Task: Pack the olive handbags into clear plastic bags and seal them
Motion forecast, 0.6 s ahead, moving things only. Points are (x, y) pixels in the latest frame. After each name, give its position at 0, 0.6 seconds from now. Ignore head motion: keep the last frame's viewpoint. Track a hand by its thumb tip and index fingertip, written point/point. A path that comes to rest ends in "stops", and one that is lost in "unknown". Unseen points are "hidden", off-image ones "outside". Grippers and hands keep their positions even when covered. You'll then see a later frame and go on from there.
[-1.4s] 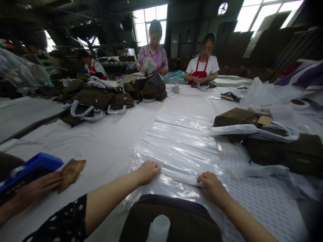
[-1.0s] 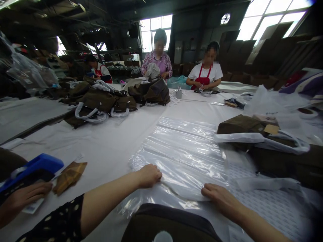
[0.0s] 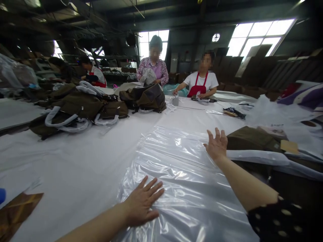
clear plastic bag: (182, 188) (180, 209)
left hand: (159, 216)/(165, 191) (153, 200)/(148, 210)
right hand: (205, 143)/(208, 133) (212, 231)/(214, 241)

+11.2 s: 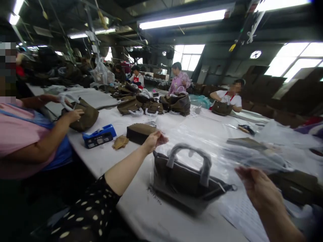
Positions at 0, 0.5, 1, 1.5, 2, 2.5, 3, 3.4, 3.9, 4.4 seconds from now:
clear plastic bag: (194, 168) (182, 194) (193, 199) (207, 205) (207, 205) (207, 205) (207, 205) (207, 205) (207, 205) (176, 194)
olive handbag with wrapped handles: (187, 183) (179, 183) (172, 188) (165, 193) (165, 193) (165, 193) (165, 193) (165, 193) (165, 193) (183, 199)
small white sticker: hidden hidden hidden hidden hidden hidden hidden (250, 222) (251, 206) (170, 157)
left hand: (163, 129)/(165, 135) (159, 182)/(155, 191) unknown
right hand: (251, 166)/(252, 168) (231, 228)/(227, 239) outside (249, 220)/(246, 220) (244, 219)/(244, 216) (251, 222)/(249, 226) (251, 224)/(251, 230) (254, 228)/(253, 226) (250, 205)/(247, 209) (171, 158)/(173, 161)

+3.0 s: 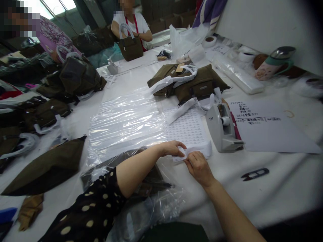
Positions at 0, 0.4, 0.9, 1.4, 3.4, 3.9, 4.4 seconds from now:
clear plastic bag: (144, 196) (144, 196) (144, 196) (125, 204) (20, 224) outside (89, 204)
olive handbag with wrapped handles: (144, 179) (144, 179) (144, 179) (157, 167) (111, 172) (132, 162) (145, 163)
small white sticker: hidden (185, 159) (171, 160) (74, 194) hidden hidden hidden
left hand: (186, 158)/(186, 149) (184, 156)/(186, 149) (145, 206)/(152, 197) (140, 234)/(138, 213) outside unknown
right hand: (186, 159)/(188, 163) (188, 160)/(187, 160) (169, 161)/(172, 162) (73, 195)/(81, 193) unknown

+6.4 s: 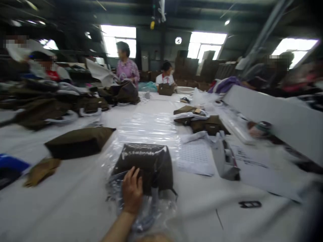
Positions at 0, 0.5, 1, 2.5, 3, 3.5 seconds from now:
clear plastic bag: (144, 183) (142, 168) (142, 173) hidden hidden (149, 190)
olive handbag with wrapped handles: (144, 169) (143, 164) (143, 165) hidden hidden (152, 178)
piece of clear tape: hidden (234, 159) (236, 184) hidden hidden hidden
left hand: (141, 178)/(140, 170) (142, 176)/(135, 165) (143, 176)/(133, 167) unknown
right hand: outside (238, 157)/(243, 156) (234, 181)/(243, 188) unknown

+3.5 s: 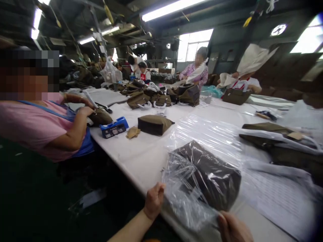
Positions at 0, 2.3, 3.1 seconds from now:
clear plastic bag: (199, 183) (198, 179) (190, 175)
olive handbag with wrapped handles: (204, 175) (202, 174) (196, 169)
left hand: (165, 185)/(168, 190) (192, 190)/(187, 169) (160, 171)/(160, 169)

